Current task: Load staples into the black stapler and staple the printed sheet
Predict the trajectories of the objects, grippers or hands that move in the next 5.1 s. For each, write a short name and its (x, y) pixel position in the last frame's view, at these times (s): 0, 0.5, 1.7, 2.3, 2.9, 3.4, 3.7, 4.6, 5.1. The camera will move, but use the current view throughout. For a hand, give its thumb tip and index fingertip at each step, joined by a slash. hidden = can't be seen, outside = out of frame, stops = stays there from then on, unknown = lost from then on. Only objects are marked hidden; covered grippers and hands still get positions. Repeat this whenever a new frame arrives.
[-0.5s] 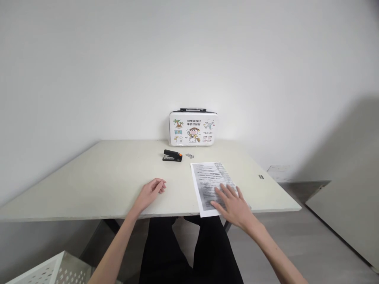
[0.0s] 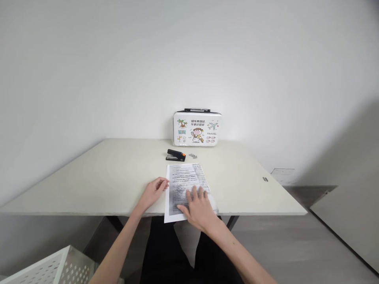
printed paper sheet: (188, 189) (177, 186) (176, 182) stops
black stapler: (176, 155) (176, 155) (194, 160) (229, 190) (232, 188) (232, 186) (233, 187) (234, 183) (235, 183)
left hand: (166, 181)/(168, 185) (166, 185)/(166, 181) (175, 191)/(168, 179) (175, 189)/(167, 178) (181, 185)/(180, 179) (223, 190)/(219, 186) (218, 188)/(214, 187) (199, 153)/(198, 152) (204, 157)/(204, 157)
right hand: (178, 206)/(187, 191) (163, 204)/(176, 191) (200, 162)/(200, 159) (237, 193)/(233, 187) (243, 181)/(235, 183) (245, 180)/(237, 185) (244, 180)/(237, 185) (243, 177)/(238, 184) (244, 177)/(238, 184)

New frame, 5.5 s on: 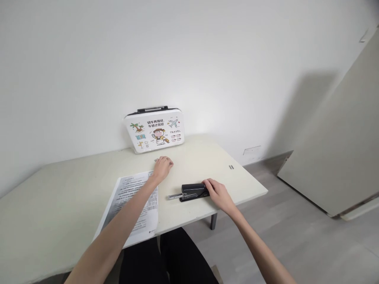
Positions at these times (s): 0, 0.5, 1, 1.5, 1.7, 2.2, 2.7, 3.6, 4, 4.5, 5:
black stapler: (195, 192) (194, 191) (194, 193) (196, 193) (195, 194) (195, 193) (195, 193) (195, 194) (197, 197) (199, 197) (200, 201)
strip of staples: hidden hidden (160, 166) (172, 187) (171, 193) (173, 198) (173, 198) (175, 199) hidden hidden hidden
left hand: (172, 165)/(173, 166) (172, 165)/(171, 164) (161, 161)/(166, 166) (171, 185)/(173, 186) (173, 193)/(175, 193) (174, 198)/(176, 199) (172, 198)/(174, 198) (175, 201)/(175, 199) (174, 215)/(175, 212) (193, 211)/(187, 206) (191, 216)/(185, 205)

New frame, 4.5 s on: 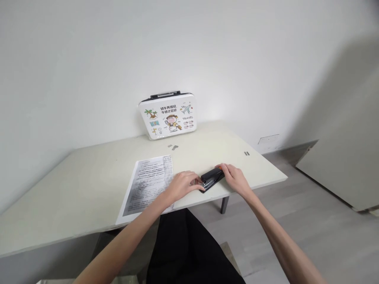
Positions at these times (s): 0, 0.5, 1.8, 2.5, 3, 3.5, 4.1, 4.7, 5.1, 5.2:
printed paper sheet: (149, 185) (149, 185) (152, 190) (156, 192) stops
black stapler: (212, 178) (213, 182) (200, 182) (195, 186) (196, 188) stops
left hand: (207, 190)/(200, 185) (205, 194)/(199, 185) (181, 208)/(182, 186) (195, 199)/(190, 174) unknown
right hand: (222, 165)/(215, 169) (221, 166)/(214, 168) (198, 174)/(195, 174) (181, 175)/(182, 178) (181, 177)/(182, 178) stops

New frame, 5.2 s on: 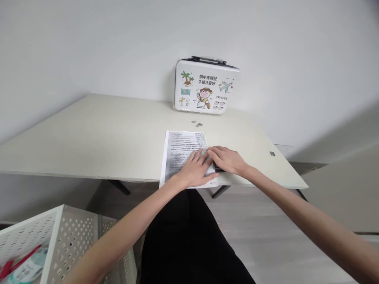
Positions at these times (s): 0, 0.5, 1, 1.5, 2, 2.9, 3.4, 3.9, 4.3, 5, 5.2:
printed paper sheet: (187, 158) (187, 157) (187, 156) (186, 158) (189, 157) (227, 158) (242, 139) (242, 142) stops
black stapler: (220, 168) (221, 169) (234, 161) (231, 163) (241, 158) (250, 151) (254, 148) (251, 149) (220, 153) (200, 154) (200, 153)
left hand: (220, 176)/(218, 155) (219, 176)/(216, 155) (219, 177)/(213, 156) (216, 176)/(213, 156) (200, 176)/(202, 159) (213, 173)/(218, 157) (236, 153)/(235, 141) (210, 161)/(211, 149) (184, 153)/(183, 146) (176, 147)/(176, 143) (175, 146)/(175, 143)
right hand: (210, 152)/(207, 153) (211, 154)/(205, 150) (207, 156)/(202, 149) (223, 162)/(217, 159) (240, 161)/(238, 157) (246, 154)/(245, 152) (250, 153)/(251, 149) (247, 153)/(248, 150) (219, 156)/(219, 153) (215, 151)/(208, 148) (215, 151)/(208, 146)

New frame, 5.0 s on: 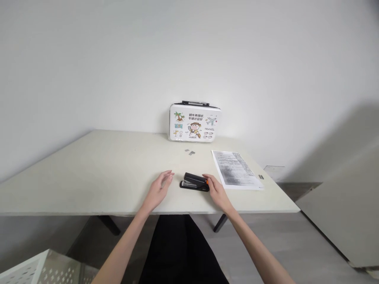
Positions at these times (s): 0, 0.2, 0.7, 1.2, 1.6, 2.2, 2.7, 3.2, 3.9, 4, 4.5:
black stapler: (195, 182) (195, 181) (196, 184) (192, 188) (204, 181) (198, 167) (174, 154) stops
strip of staples: hidden hidden hidden hidden (170, 185) hidden hidden (168, 183) (250, 176) (262, 179) (263, 179)
left hand: (172, 177)/(173, 173) (172, 176)/(172, 172) (166, 172)/(169, 172) (171, 175)/(177, 173) (172, 176)/(176, 174) (182, 179)/(181, 168) (167, 173)/(168, 172) (163, 173)/(170, 168) (168, 174)/(171, 169) (169, 173)/(172, 169) (171, 173)/(173, 170)
right hand: (208, 178)/(202, 176) (208, 178)/(203, 173) (200, 187)/(200, 182) (205, 192)/(192, 191) (219, 187)/(209, 180) (202, 172)/(203, 166) (178, 157)/(179, 152) (170, 188)/(168, 177) (247, 178)/(247, 176) (259, 180)/(260, 178) (265, 180)/(267, 178)

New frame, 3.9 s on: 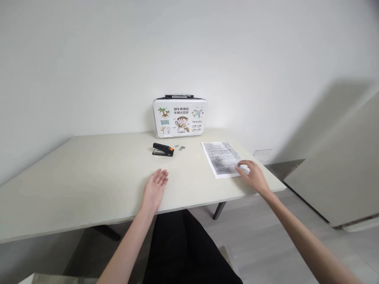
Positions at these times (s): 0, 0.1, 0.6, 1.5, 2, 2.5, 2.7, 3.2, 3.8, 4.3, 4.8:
printed paper sheet: (223, 158) (223, 158) (223, 158) (223, 160) (199, 179) (169, 189) (168, 189) (168, 182) stops
black stapler: (163, 150) (163, 150) (163, 150) (163, 150) (163, 150) (163, 150) (163, 150) (163, 150) (163, 150) (164, 148) (174, 143)
strip of staples: (239, 165) (251, 166) stops
left hand: (157, 175)/(160, 170) (158, 174)/(161, 170) (160, 174)/(162, 170) (170, 165)/(171, 160) (165, 168)/(163, 161) (149, 179)/(148, 170) (150, 179)/(149, 170) (147, 176)/(145, 168) (146, 175)/(144, 168) (163, 149)/(160, 145) (172, 145)/(167, 143)
right hand: (236, 168)/(237, 166) (248, 167)/(249, 166) (254, 166)/(256, 164) (226, 171)/(225, 165) (200, 193)/(201, 183) (178, 200)/(176, 189) (197, 179)/(193, 175) (200, 179)/(196, 178) (200, 178)/(196, 178) (200, 176)/(196, 176) (203, 172)/(199, 171)

